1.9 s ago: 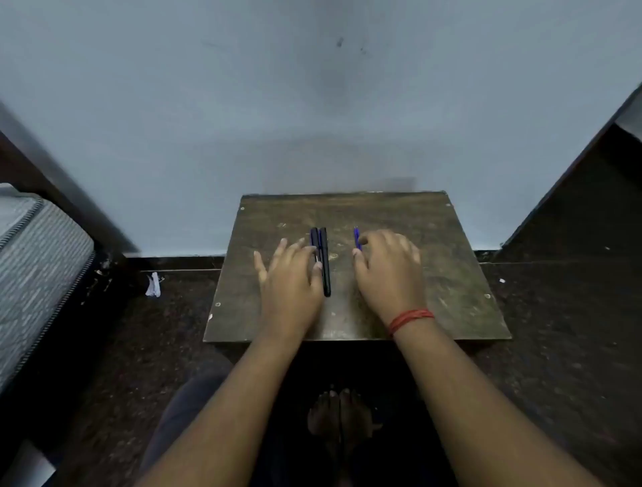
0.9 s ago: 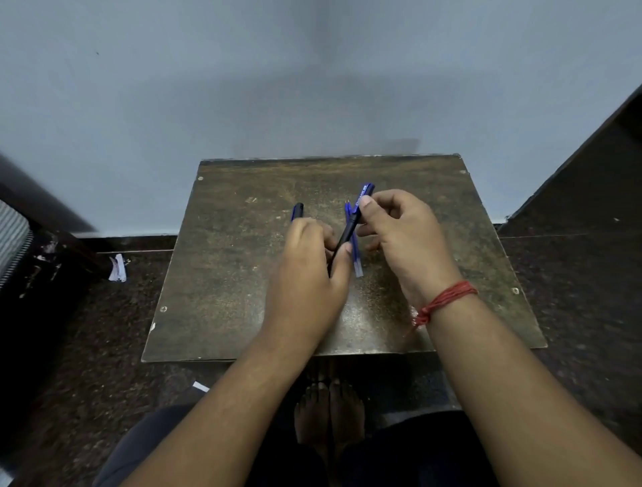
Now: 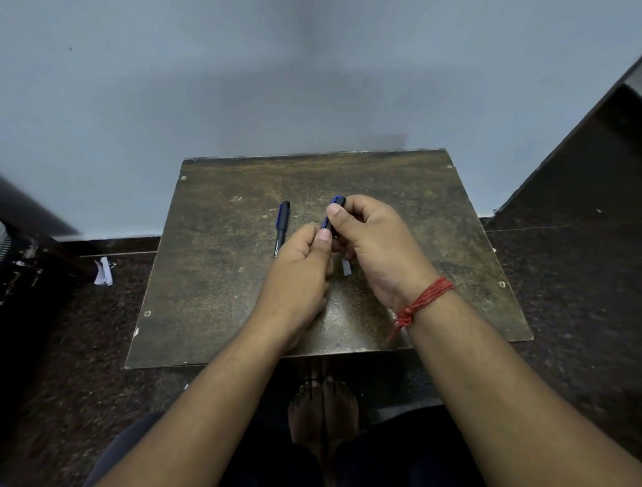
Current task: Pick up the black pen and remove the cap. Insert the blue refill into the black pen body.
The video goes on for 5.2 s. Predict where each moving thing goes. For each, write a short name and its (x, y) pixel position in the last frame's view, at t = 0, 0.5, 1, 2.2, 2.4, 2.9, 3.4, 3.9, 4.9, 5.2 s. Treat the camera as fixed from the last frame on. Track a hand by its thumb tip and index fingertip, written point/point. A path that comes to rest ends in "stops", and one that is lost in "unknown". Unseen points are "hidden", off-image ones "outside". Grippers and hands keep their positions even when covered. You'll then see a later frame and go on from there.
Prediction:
black pen cap with blue clip: (334, 209) (342, 205) (397, 203) hidden hidden hidden hidden hidden hidden hidden
black pen grip section with blue tip: hidden hidden (330, 222) (341, 214) (343, 211) (338, 214) (337, 212) (339, 213) (344, 208) (344, 207)
right hand: (329, 208)/(327, 224) (335, 206)/(333, 216) (395, 191)/(392, 205) (323, 215)/(337, 230) (328, 213)/(337, 229) (328, 206)/(336, 205) (329, 207)/(341, 209) (330, 205)/(339, 210) (339, 201)/(342, 206) (349, 210)/(335, 204)

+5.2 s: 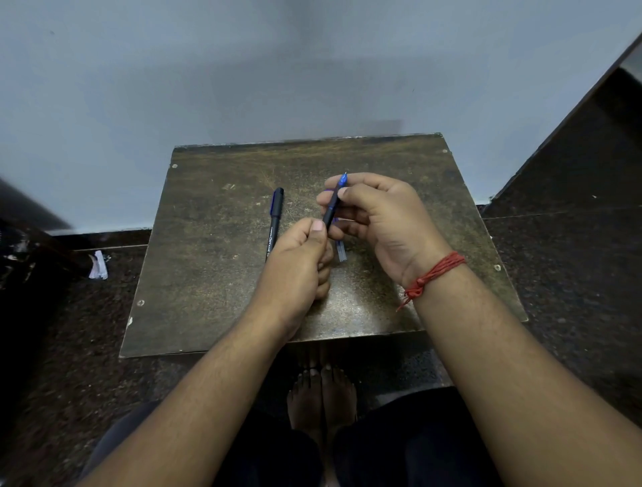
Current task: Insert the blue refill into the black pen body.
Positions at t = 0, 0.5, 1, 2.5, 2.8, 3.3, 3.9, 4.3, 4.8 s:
black pen grip section with blue tip: (338, 191) (348, 187) (348, 188) (410, 161) (383, 203) (387, 217) stops
blue pen refill: hidden hidden hidden (352, 187) (345, 182) (344, 180) (345, 183) (387, 173) (423, 203)
right hand: (343, 195)/(328, 188) (351, 186)/(342, 183) (346, 185)/(340, 186) (413, 154)/(414, 154) (381, 204)/(384, 206) (386, 179)/(387, 186) (331, 191)/(338, 206) (398, 153)/(396, 164) (420, 174)/(423, 186)

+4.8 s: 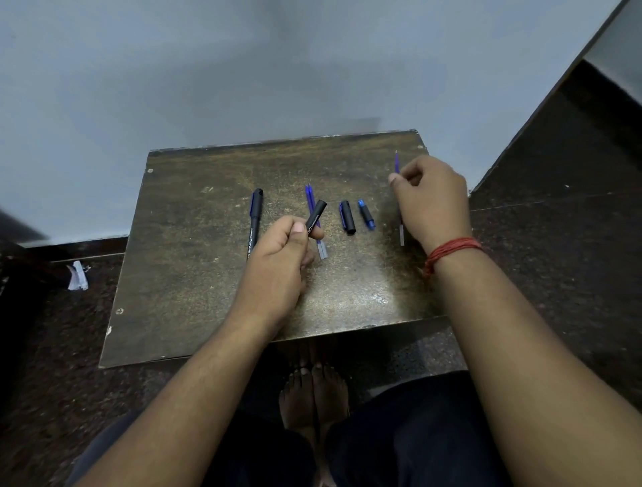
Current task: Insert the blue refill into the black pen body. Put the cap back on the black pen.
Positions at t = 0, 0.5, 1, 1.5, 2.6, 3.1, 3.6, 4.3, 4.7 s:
black pen body: (312, 221) (310, 221) (310, 220) (273, 207) (276, 205) (276, 206) (275, 206) (255, 196) (286, 207)
blue pen refill: (399, 198) (390, 215) (390, 217) hidden (383, 216) (383, 216) (383, 216) (383, 216) hidden
blue pen refill: (318, 222) (318, 222) (318, 222) (318, 222) (306, 219) (308, 211) (302, 209) (287, 204) (351, 158)
left hand: (298, 222)/(322, 237) (297, 222)/(321, 238) (296, 221)/(320, 236) (262, 208)/(288, 218) (263, 207)/(290, 219) (265, 208)/(290, 218) (264, 208)/(289, 217) (244, 202)/(271, 206) (281, 213)/(292, 218)
right hand: (395, 170)/(399, 182) (383, 191)/(395, 197) (387, 179)/(395, 190) (318, 207)/(325, 209) (309, 213)/(319, 213) (320, 213)/(322, 211) (307, 211)/(322, 214) (292, 206)/(296, 197) (345, 160)/(348, 162)

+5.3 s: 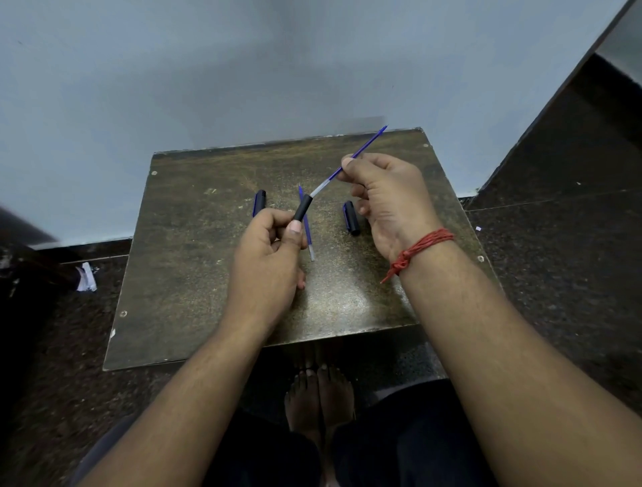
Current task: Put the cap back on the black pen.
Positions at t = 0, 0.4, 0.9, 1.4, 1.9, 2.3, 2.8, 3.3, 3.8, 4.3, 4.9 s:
black pen body: (299, 215) (302, 215) (303, 215) (301, 232) (299, 228) (295, 224) (303, 231) (310, 234) (312, 235) (309, 231) (306, 232)
black pen grip section with blue tip: hidden hidden hidden hidden hidden hidden (355, 170) (361, 158) (351, 163) (329, 184) (325, 187)
blue pen refill: (348, 162) (351, 163) (324, 175) (322, 179) (318, 178) (312, 175) (323, 181) (332, 187) (332, 191) hidden hidden
left hand: (294, 220)/(302, 226) (296, 221)/(305, 231) (292, 222)/(306, 233) (296, 224)/(315, 230) (293, 224)/(314, 227) (287, 222)/(311, 224) (298, 227)/(319, 229) (303, 229)/(327, 235) (304, 228)/(326, 237) (301, 227)/(324, 236) (296, 226)/(319, 235)
right hand: (342, 161)/(345, 165) (346, 163)/(346, 167) (313, 183)/(316, 193) (307, 179)/(304, 200) (338, 152)/(327, 179) (370, 193)/(373, 195) (359, 163)/(348, 156) (369, 149)/(366, 150) (355, 157)/(351, 156) (335, 177)/(326, 175) (323, 180)/(320, 186)

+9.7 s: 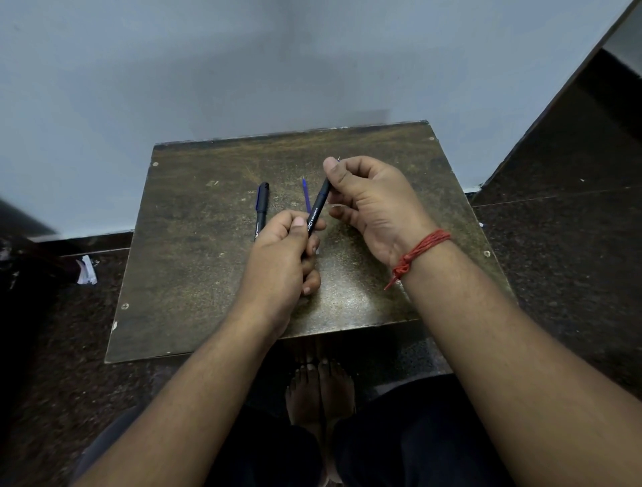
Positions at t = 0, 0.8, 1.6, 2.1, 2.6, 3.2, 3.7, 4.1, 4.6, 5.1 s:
black pen body: (313, 220) (313, 218) (311, 216) (298, 206) (297, 207) (323, 219) (316, 216) (302, 216) (307, 204) (377, 212)
black pen cap with blue clip: hidden hidden hidden (355, 211) (349, 206) (373, 152) (335, 177) (322, 179) (319, 158) (365, 179)
black pen grip section with blue tip: (328, 183) (327, 181) (326, 184) (311, 169) (309, 170) (342, 187) hidden hidden hidden hidden
left hand: (301, 216)/(322, 226) (302, 213)/(322, 224) (303, 214)/(313, 226) (289, 210)/(303, 219) (287, 210)/(298, 222) (311, 222)/(321, 234) (305, 220)/(314, 235) (290, 222)/(300, 232) (299, 210)/(310, 218) (228, 188)/(229, 181)
right hand: (324, 164)/(332, 175) (327, 165)/(321, 175) (320, 164)/(323, 180) (377, 148)/(377, 150) (346, 205)/(353, 196) (374, 146)/(371, 147) (334, 172)/(335, 166) (316, 172)/(325, 169) (305, 175)/(323, 175) (368, 187)/(379, 182)

